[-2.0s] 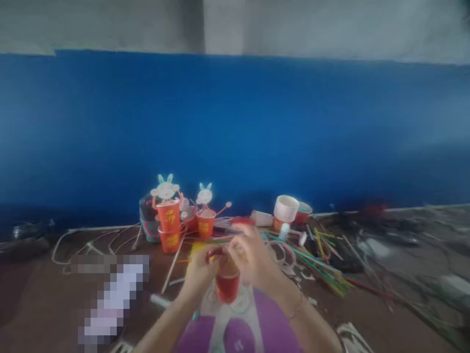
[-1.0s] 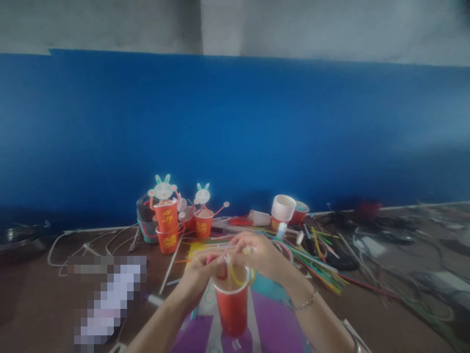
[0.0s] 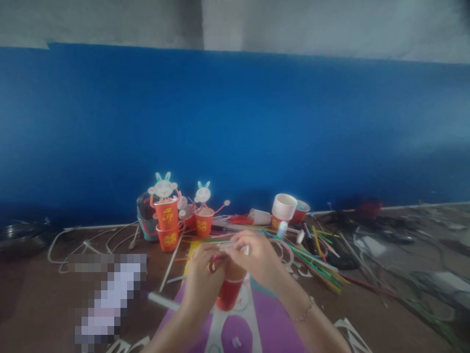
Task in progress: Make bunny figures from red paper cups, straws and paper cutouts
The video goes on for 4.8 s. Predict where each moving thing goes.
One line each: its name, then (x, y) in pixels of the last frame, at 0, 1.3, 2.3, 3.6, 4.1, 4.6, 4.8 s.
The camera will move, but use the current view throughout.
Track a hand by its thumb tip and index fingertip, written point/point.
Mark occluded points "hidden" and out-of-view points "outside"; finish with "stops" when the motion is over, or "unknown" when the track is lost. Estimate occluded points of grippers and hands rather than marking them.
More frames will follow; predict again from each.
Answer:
red paper cup with straw arms: (230, 290) (223, 295) (221, 271) (221, 285) (220, 282) (218, 281) (217, 279)
small glue bottle: (282, 229) (282, 229) (282, 229) (284, 226) (266, 219) (230, 245) (230, 247)
left hand: (225, 257)/(228, 260) (222, 258)/(228, 263) (222, 256)/(227, 258) (221, 247)/(220, 251) (220, 247)/(221, 249) (214, 250)/(219, 245) (211, 250)/(217, 245)
right hand: (230, 248)/(233, 257) (228, 253)/(223, 255) (228, 252)/(227, 268) (284, 225)/(287, 217) (261, 223)/(266, 221) (231, 249)/(229, 244) (232, 251)/(230, 245)

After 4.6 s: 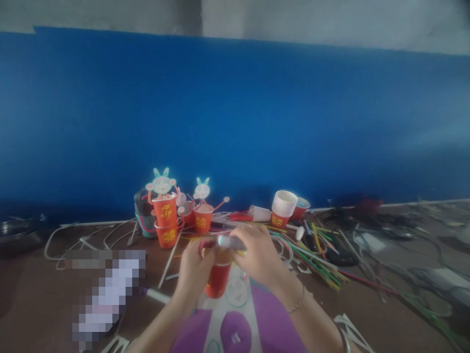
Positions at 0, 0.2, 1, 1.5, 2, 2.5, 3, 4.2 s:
small glue bottle: (229, 242) (230, 244) (231, 246) (232, 243) (273, 222) (273, 227) stops
right hand: (230, 246)/(228, 241) (232, 248)/(229, 242) (233, 251)/(230, 245) (228, 253)/(225, 247) (271, 220)/(272, 222) (271, 227)/(275, 230) (271, 229)/(273, 228) (242, 291)/(228, 279)

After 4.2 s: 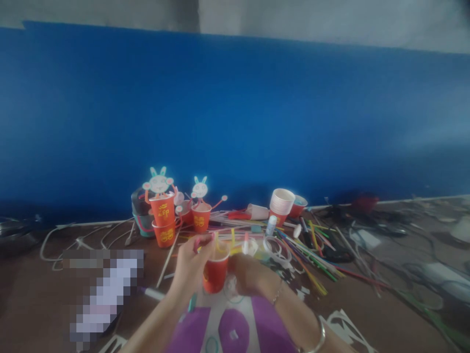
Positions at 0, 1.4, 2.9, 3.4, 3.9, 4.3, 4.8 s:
red paper cup with straw arms: (215, 273) (227, 296) (227, 290) (226, 288) (226, 294) (228, 296) (229, 291)
round paper bunny face: (233, 287) (231, 242) (225, 239) stops
left hand: (217, 239)/(215, 239) (229, 258)/(228, 260) (226, 247)/(223, 254) (225, 242)/(221, 256) (225, 244)/(224, 252) (226, 248)/(222, 256) (225, 248)/(220, 258)
right hand: (240, 288)/(226, 277) (233, 236)/(224, 230) (229, 243)/(229, 247) unknown

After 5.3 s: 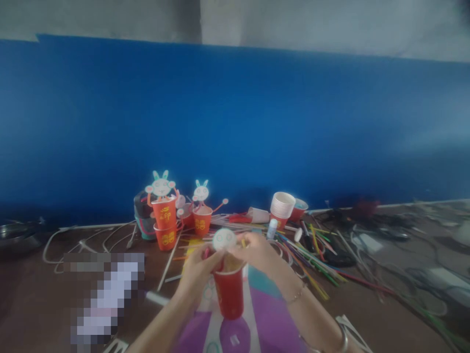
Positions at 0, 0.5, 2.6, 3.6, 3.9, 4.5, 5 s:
red paper cup with straw arms: (230, 291) (230, 290) (225, 261) (211, 243) (212, 244) (206, 236) (215, 244)
round paper bunny face: (224, 240) (225, 241) (225, 234) (208, 214) (210, 214) (200, 204) (212, 210)
right hand: (229, 251)/(232, 251) (229, 252)/(230, 255) (232, 251)/(230, 238) (240, 241)/(233, 242) (251, 240)/(251, 246) (244, 258)/(240, 262) (237, 230)/(235, 245)

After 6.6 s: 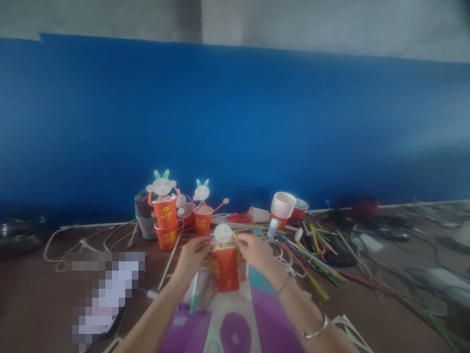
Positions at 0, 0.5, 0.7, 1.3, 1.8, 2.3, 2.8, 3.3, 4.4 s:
red paper cup with straw arms: (226, 268) (226, 268) (226, 270) (224, 268) (219, 270) (217, 258) (198, 269) stops
round paper bunny face: (222, 233) (223, 235) (223, 237) (222, 236) (219, 238) (212, 234) (202, 239) stops
white marker with teal cap: (195, 289) (195, 289) (195, 289) (195, 289) (195, 289) (195, 289) (195, 289) (195, 289) (187, 299)
white paper sheet with cut-out holes: (234, 301) (234, 301) (234, 301) (234, 301) (234, 301) (234, 301) (232, 300) (223, 277) (204, 320)
left hand: (216, 245)/(214, 239) (215, 247)/(216, 241) (214, 249)/(215, 240) (211, 246)/(211, 239) (208, 243)/(209, 236) (217, 260)/(214, 232) outside outside/(255, 320) outside
right hand: (237, 241)/(234, 250) (239, 245)/(230, 247) (239, 246)/(232, 249) (240, 239)/(236, 244) (248, 231)/(249, 241) (267, 267)/(266, 273) (253, 265)/(240, 259) (251, 253)/(246, 254) (201, 298)/(197, 296)

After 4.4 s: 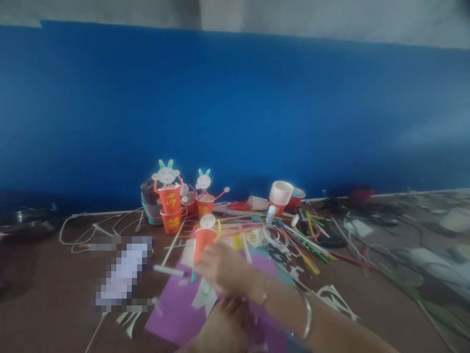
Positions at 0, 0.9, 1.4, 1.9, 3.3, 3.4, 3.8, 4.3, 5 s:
white marker with teal cap: (195, 270) (212, 248) (231, 263) (230, 258) (259, 272) (261, 276) (272, 299) (272, 306) (271, 306)
white paper sheet with cut-out holes: (208, 293) (243, 303) stops
left hand: (255, 326)/(254, 322) (211, 249)/(226, 248) (232, 273)/(237, 283) (230, 272)/(235, 279) (250, 345)/(241, 289) (251, 343)/(240, 287) (234, 326)/(239, 281) stops
right hand: (205, 275)/(201, 274) (228, 271)/(218, 270) unknown

